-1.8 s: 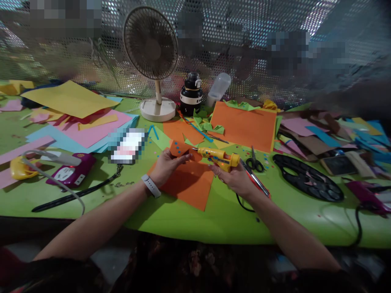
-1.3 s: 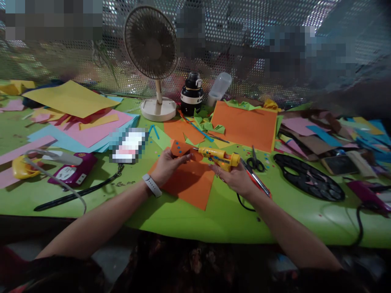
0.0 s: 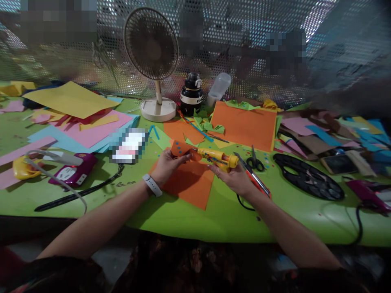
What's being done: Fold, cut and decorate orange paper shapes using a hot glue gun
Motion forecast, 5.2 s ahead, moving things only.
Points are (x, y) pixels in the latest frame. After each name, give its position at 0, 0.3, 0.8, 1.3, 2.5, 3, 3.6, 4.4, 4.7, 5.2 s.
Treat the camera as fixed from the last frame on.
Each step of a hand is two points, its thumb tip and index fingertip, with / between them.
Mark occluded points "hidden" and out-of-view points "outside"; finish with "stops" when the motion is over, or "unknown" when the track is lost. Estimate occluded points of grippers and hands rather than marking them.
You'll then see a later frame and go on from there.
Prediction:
yellow hot glue gun: (219, 158) (217, 160) (275, 162) (294, 174) (291, 170) (297, 176) stops
folded orange paper shape with blue dots: (181, 149) (181, 149) (177, 145) (174, 143) (176, 145) (176, 144) (178, 145) (180, 146) (180, 146) (182, 149)
left hand: (193, 156)/(192, 153) (193, 155)/(191, 153) (187, 148)/(183, 146) (183, 147)/(180, 144) (184, 147)/(181, 145) (185, 148)/(183, 147) (186, 149)/(184, 147) (188, 150)/(185, 148) (188, 150)/(185, 148) (191, 153)/(188, 151)
right hand: (208, 167)/(206, 159) (208, 168)/(207, 164) (261, 167)/(268, 160) (293, 181)/(299, 167) (276, 168)/(292, 163) (213, 154)/(216, 142) (208, 153)/(211, 142) (222, 147)/(219, 146) (221, 151)/(219, 147) (215, 155)/(209, 145)

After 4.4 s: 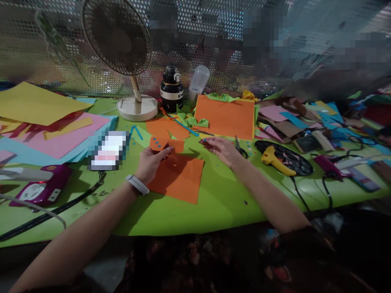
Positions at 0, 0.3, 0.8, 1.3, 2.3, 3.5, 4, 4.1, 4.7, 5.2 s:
folded orange paper shape with blue dots: (164, 145) (164, 144) (167, 147) (169, 149) (172, 150) (177, 154) (177, 154) (177, 154) (172, 154) (171, 155)
left hand: (173, 148)/(170, 147) (173, 148)/(170, 146) (177, 150)/(174, 149) (183, 155)/(179, 152) (183, 156)/(182, 153) (189, 163)/(188, 162) (188, 162)/(188, 160) (188, 162)/(188, 160) stops
right hand: (207, 141)/(204, 140) (206, 145)/(204, 141) (201, 149)/(194, 140) (191, 159)/(182, 144) (188, 163)/(180, 148) (192, 156)/(187, 142) (193, 156)/(187, 145) (193, 155)/(188, 146) (190, 160)/(185, 144) (190, 161)/(184, 144)

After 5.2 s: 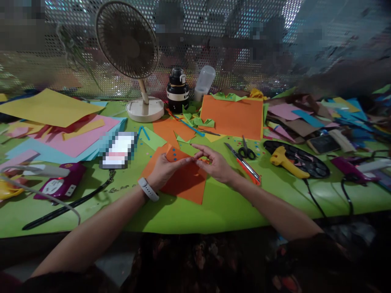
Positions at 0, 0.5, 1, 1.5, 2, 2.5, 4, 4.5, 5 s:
yellow hot glue gun: (285, 161) (285, 161) (285, 161) (285, 161) (285, 161) hidden (282, 158) (295, 129) (210, 149)
folded orange paper shape with blue dots: (177, 155) (176, 154) (184, 148) (189, 142) (184, 147) (176, 143) (164, 138) (165, 137) (171, 139)
left hand: (191, 159)/(191, 157) (190, 159)/(190, 158) (193, 163)/(191, 156) (190, 156)/(189, 163) (193, 161)/(193, 161) (185, 150)/(182, 151) (176, 144)/(173, 144) (177, 144)/(174, 145) (181, 147)/(178, 148)
right hand: (195, 161)/(189, 144) (194, 162)/(189, 144) (200, 155)/(197, 140) (204, 151)/(202, 138) (198, 157)/(195, 142) (260, 134)/(258, 123) (285, 166)/(292, 152) (277, 139)/(282, 131) (202, 162)/(199, 154)

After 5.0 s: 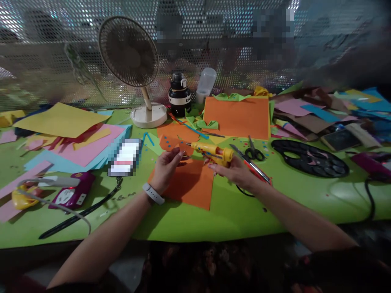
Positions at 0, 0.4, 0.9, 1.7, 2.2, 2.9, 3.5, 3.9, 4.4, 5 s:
yellow hot glue gun: (215, 153) (211, 155) (211, 154) (210, 155) (210, 156) (210, 156) (209, 157) (210, 156) (209, 156) (272, 160)
right hand: (207, 166)/(204, 158) (204, 165)/(200, 159) (204, 166)/(201, 160) (204, 166)/(202, 160) (204, 166)/(202, 160) (204, 167)/(201, 159) (204, 166)/(201, 158) (203, 166)/(201, 159) (203, 166)/(201, 158) (272, 165)/(276, 148)

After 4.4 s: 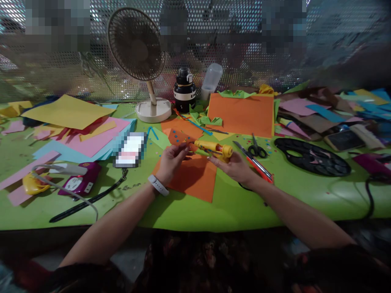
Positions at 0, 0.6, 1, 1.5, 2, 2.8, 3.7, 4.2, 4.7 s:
yellow hot glue gun: (215, 149) (275, 157) (296, 161) (296, 161) (297, 161) stops
folded orange paper shape with blue dots: (181, 138) (174, 137) (170, 136) (170, 136) (162, 133) (163, 135) (170, 137) (182, 143) (182, 142)
left hand: (191, 147)/(189, 148) (184, 142)/(180, 143) (180, 141)/(177, 141) (181, 141)/(178, 141) (172, 136)/(168, 137) (174, 138)/(171, 139) (180, 142)/(178, 142) (191, 149)/(190, 150) (193, 149)/(191, 150)
right hand: (208, 160)/(205, 152) (275, 162)/(280, 146) (295, 166)/(302, 152) (299, 166)/(297, 154) unknown

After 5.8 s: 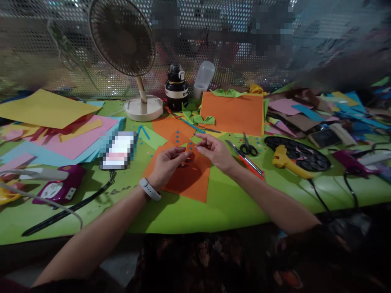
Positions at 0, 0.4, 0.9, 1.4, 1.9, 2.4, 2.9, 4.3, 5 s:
folded orange paper shape with blue dots: (184, 142) (183, 141) (184, 143) (183, 143) (183, 143) (178, 147) (175, 147) (184, 141) (181, 145)
right hand: (196, 148)/(193, 135) (196, 149)/(193, 136) (196, 150)/(193, 136) (196, 151)/(193, 136) (196, 151)/(193, 136) (195, 153)/(190, 137) (195, 154)/(190, 136) (199, 148)/(194, 134) (217, 128)/(213, 119)

